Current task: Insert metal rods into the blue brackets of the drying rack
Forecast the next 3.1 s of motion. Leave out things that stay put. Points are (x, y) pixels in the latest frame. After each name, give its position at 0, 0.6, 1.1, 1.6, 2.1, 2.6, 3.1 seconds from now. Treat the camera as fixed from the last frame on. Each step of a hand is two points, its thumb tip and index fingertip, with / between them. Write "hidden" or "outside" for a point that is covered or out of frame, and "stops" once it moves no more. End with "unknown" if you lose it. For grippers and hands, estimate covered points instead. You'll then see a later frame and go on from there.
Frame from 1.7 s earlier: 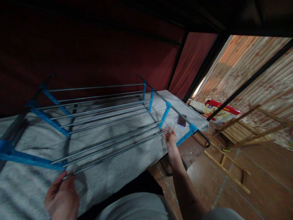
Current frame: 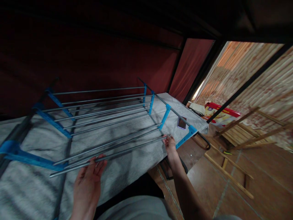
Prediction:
grey metal rod: (114, 155) (90, 141) (114, 111) (126, 151) (123, 156) (119, 162) (121, 161)
left hand: (95, 160)/(94, 164) (108, 140)/(104, 134) (119, 143)/(118, 136) (123, 156)/(126, 150) (119, 160)/(125, 154) (117, 165)/(118, 163) (117, 166)/(109, 172)
right hand: (166, 135)/(169, 137) (143, 149)/(145, 147) (128, 172)/(125, 172) (143, 143)/(143, 142) (166, 128)/(162, 128) (167, 130)/(165, 132) (165, 133)/(166, 136)

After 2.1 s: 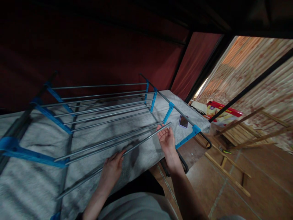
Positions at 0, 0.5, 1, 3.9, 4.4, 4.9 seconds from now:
grey metal rod: (125, 153) (120, 159) (122, 158) (124, 150) (124, 151) (121, 156)
left hand: (121, 157)/(126, 151) (118, 162)/(119, 160) (118, 163)/(111, 168) unknown
right hand: (169, 126)/(164, 126) (169, 128)/(167, 130) (167, 131)/(168, 134) (166, 121)/(167, 121) (166, 121)/(167, 121) (169, 122)/(169, 123)

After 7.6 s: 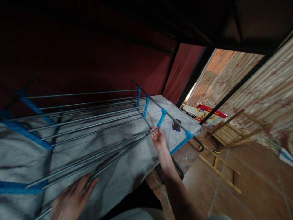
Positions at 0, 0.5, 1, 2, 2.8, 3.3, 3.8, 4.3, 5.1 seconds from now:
grey metal rod: (111, 163) (113, 165) (112, 164) (111, 167) (120, 162) (120, 164) (116, 166) (108, 172) (121, 157)
right hand: (159, 128)/(159, 128) (161, 128)/(161, 131) (156, 131)/(155, 129) (151, 139)/(152, 141) (146, 146)/(145, 150) (130, 160)/(129, 156) (123, 165)/(120, 164) (123, 164)/(119, 164) (131, 156)/(126, 155)

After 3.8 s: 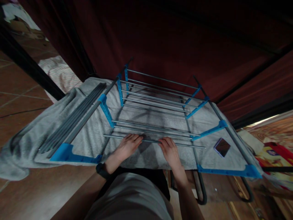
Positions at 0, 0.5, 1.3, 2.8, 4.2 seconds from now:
grey metal rod: (153, 141) (147, 141) (159, 137) (169, 132) (147, 139)
left hand: (140, 142)/(143, 140) (140, 143)/(144, 141) (144, 153)/(152, 150) (139, 139)/(144, 134) (130, 143)/(130, 141)
right hand: (159, 144)/(156, 142) (158, 144)/(155, 141) (167, 142)/(163, 139) (173, 130)/(174, 129) (203, 143)/(201, 143)

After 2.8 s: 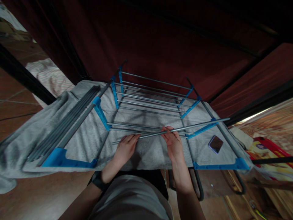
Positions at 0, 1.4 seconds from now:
grey metal rod: (165, 132) (144, 141)
left hand: (135, 141)/(141, 136) (127, 146)/(127, 143)
right hand: (168, 130)/(169, 129) (197, 141)/(195, 141)

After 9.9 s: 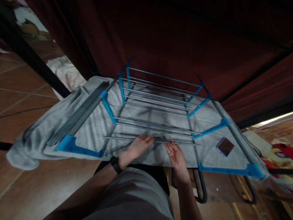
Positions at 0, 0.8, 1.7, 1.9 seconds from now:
grey metal rod: (153, 141) (151, 139) (151, 135) (155, 132)
left hand: (147, 144)/(153, 141) (148, 142)/(155, 140) (152, 139)/(157, 136) (153, 140)/(160, 137)
right hand: (172, 144)/(173, 143) (169, 143)/(170, 142) (162, 143)/(159, 138) (167, 141)/(163, 136)

